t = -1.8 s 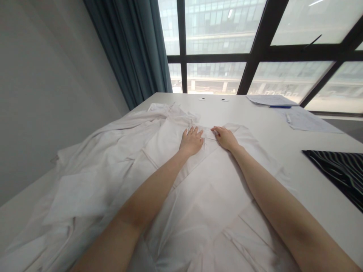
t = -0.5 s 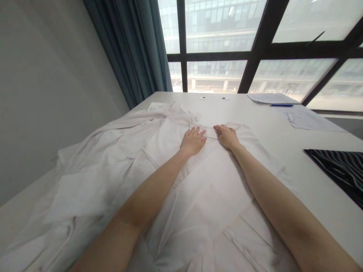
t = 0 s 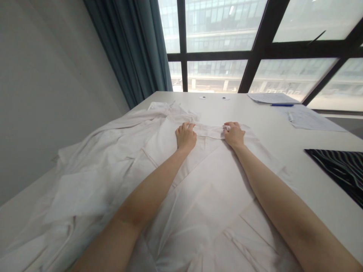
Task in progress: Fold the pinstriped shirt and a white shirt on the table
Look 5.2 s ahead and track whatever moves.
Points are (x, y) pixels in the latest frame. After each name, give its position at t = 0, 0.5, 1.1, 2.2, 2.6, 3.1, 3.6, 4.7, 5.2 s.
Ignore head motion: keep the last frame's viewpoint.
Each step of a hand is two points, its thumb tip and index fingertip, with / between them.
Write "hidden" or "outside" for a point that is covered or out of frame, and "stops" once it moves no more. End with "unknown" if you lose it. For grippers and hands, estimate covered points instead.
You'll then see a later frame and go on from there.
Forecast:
left hand: (193, 132)/(195, 125) (193, 133)/(196, 126) (192, 133)/(194, 126) (188, 133)/(196, 127) (188, 133)/(196, 128) (189, 133)/(196, 128) (189, 133)/(196, 128) (203, 137)/(208, 133) (209, 140)/(211, 137)

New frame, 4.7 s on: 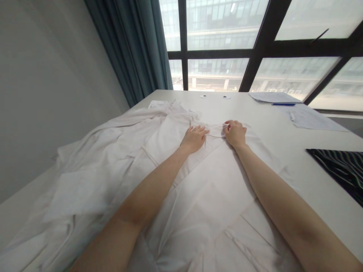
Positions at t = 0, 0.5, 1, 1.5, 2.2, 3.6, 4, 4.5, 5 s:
left hand: (203, 136)/(209, 132) (209, 139)/(212, 136) (202, 133)/(205, 126) (202, 135)/(204, 129) (202, 135)/(203, 129) (202, 135)/(203, 129) (202, 135)/(203, 128) (192, 130)/(193, 122) (172, 120)/(170, 113)
right hand: (227, 128)/(225, 124) (228, 127)/(225, 123) (228, 130)/(226, 124) (229, 129)/(226, 122) (224, 128)/(224, 122) (235, 126)/(237, 122) (241, 127)/(243, 122) (243, 126)/(247, 120) unknown

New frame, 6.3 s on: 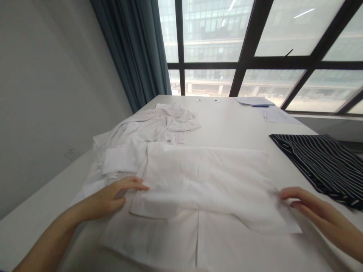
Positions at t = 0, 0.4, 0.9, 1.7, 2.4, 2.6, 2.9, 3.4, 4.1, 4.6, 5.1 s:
white shirt: (203, 196) (203, 196) (203, 196) (206, 176) (206, 177) (206, 178) stops
left hand: (130, 194)/(147, 188) (154, 142)/(154, 143) (154, 141)/(154, 142) (153, 136)/(153, 130) (156, 169)/(156, 157) (152, 171)/(156, 158) (154, 177)/(157, 169) (168, 205)/(192, 195) (173, 195)/(190, 186) (171, 188)/(184, 181) (171, 205)/(180, 203)
right hand: (290, 204)/(281, 198) (265, 153)/(261, 154) (258, 148)/(257, 151) (265, 149)/(264, 146) (273, 182)/(272, 172) unknown

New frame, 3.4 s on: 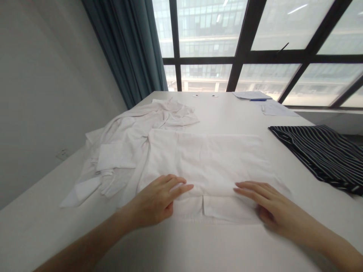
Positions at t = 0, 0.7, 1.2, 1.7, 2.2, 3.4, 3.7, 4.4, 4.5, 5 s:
left hand: (168, 200)/(193, 188) (173, 189)/(190, 179) (171, 182)/(185, 174) (171, 200)/(181, 197) (187, 202)/(185, 198) (150, 165)/(148, 160) (148, 171)/(150, 160) (185, 212)/(201, 198) (185, 216)/(202, 202) (191, 212)/(199, 213)
right hand: (263, 209)/(234, 192) (264, 203)/(241, 183) (259, 200)/(243, 183) (263, 208)/(245, 201) (247, 207)/(238, 196) (277, 173)/(276, 167) (275, 178)/(272, 169) (247, 211)/(230, 195) (244, 218)/(225, 203) (246, 216)/(231, 212)

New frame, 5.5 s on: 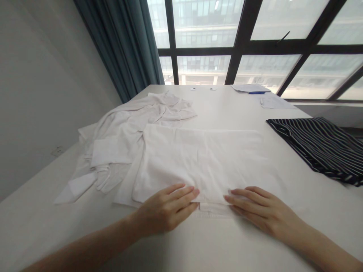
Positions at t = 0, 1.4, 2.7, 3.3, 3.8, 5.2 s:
left hand: (191, 210)/(197, 205) (180, 207)/(193, 189) (145, 161)/(147, 149) (150, 165)/(158, 155) (198, 189)/(205, 172) (188, 151)/(185, 137)
right hand: (244, 213)/(230, 210) (242, 203)/(226, 197) (269, 165)/(267, 158) (268, 166)/(263, 158) (221, 183)/(209, 172) (222, 145)/(222, 136)

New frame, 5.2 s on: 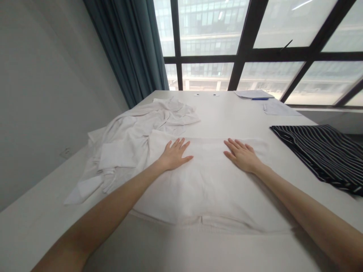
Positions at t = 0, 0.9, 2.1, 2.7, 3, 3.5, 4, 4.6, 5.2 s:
left hand: (191, 156)/(188, 142) (211, 151)/(208, 141) (179, 145)/(178, 135) (178, 145)/(177, 136) (204, 165)/(206, 153) (212, 218)/(224, 198) (212, 214)/(222, 200) (198, 228)/(214, 210) (192, 206)/(195, 177)
right hand: (225, 151)/(225, 142) (245, 149)/(246, 141) (209, 149)/(207, 140) (243, 145)/(244, 138) (243, 145)/(244, 138) (243, 145)/(245, 138) (221, 174)/(214, 160) (245, 198)/(233, 177) (215, 199)/(204, 183)

